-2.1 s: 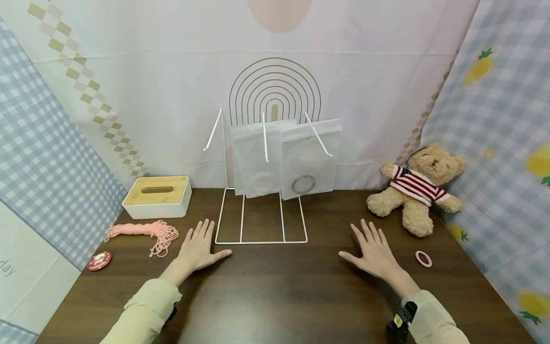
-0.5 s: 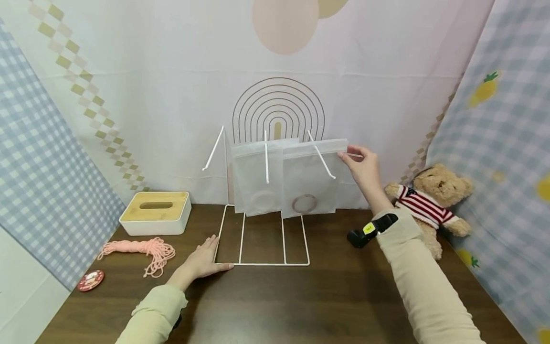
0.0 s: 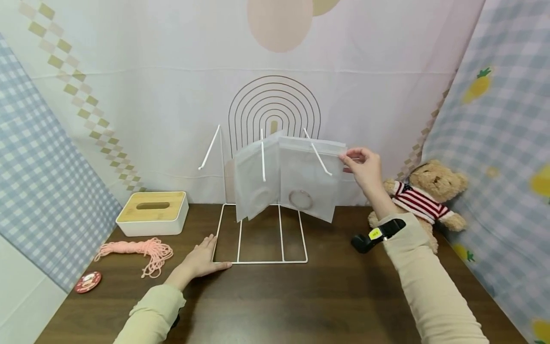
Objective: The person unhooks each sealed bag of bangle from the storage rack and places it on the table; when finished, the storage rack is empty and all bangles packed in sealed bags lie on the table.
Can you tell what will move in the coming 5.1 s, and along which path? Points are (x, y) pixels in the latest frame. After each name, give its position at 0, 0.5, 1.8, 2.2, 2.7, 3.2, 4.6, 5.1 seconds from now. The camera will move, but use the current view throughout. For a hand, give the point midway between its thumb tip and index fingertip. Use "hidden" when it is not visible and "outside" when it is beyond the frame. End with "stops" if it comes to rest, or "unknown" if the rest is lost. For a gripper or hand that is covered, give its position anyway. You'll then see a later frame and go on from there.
sealed bag with brown bangle: (310, 178) (311, 185) (326, 191) (327, 212) (335, 218) (366, 245) (343, 245) (343, 245)
right hand: (343, 155) (346, 156) (356, 160) (360, 170) (380, 177) (392, 204) (351, 162) (346, 153)

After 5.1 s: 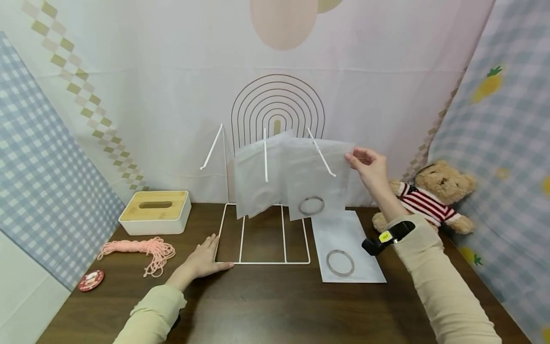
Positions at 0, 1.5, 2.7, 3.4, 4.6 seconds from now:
sealed bag with reddish-brown bangle: (318, 180) (337, 215) (358, 305) (363, 331) (358, 318)
sealed bag with white bangle: (324, 147) (324, 147) (324, 147) (324, 147) (317, 177)
right hand: (349, 153) (366, 175) (379, 255) (382, 297) (343, 141)

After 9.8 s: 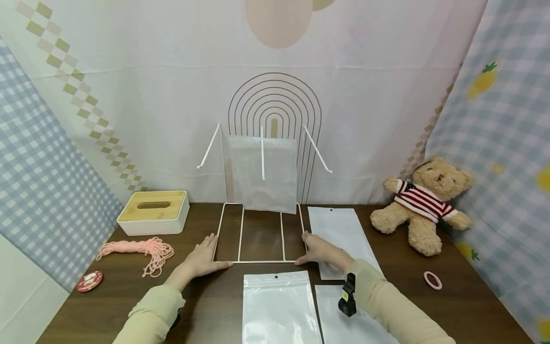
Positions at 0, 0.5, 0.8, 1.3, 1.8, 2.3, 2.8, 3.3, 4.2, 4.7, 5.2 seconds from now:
sealed bag with pale bangle: (265, 175) (265, 175) (265, 175) (266, 174) (266, 174) (267, 174) (264, 172) (264, 172) (267, 205) (270, 224) (261, 224)
left hand: (226, 248) (230, 236) (238, 171) (237, 152) (236, 149) (239, 155) (243, 161) (243, 160) (236, 179) (233, 190) (219, 199)

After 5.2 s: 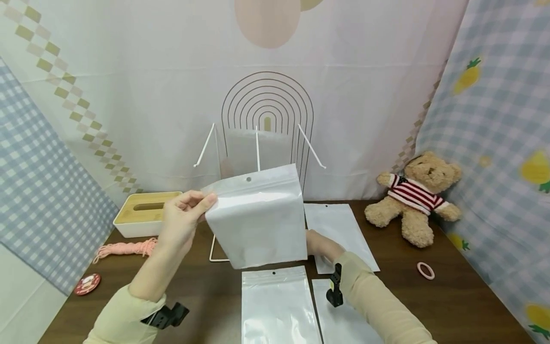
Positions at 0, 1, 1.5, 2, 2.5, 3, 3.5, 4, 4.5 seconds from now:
sealed bag with pale bangle: (259, 218) (191, 302) (203, 314) (207, 307) stops
sealed bag with white bangle: (258, 153) (258, 153) (258, 153) (258, 153) (258, 153) (256, 170) (263, 190) (261, 201) hidden
left hand: (216, 197) (164, 269) (182, 285) (198, 260) (235, 160) (235, 148) (234, 163) (232, 177) unknown

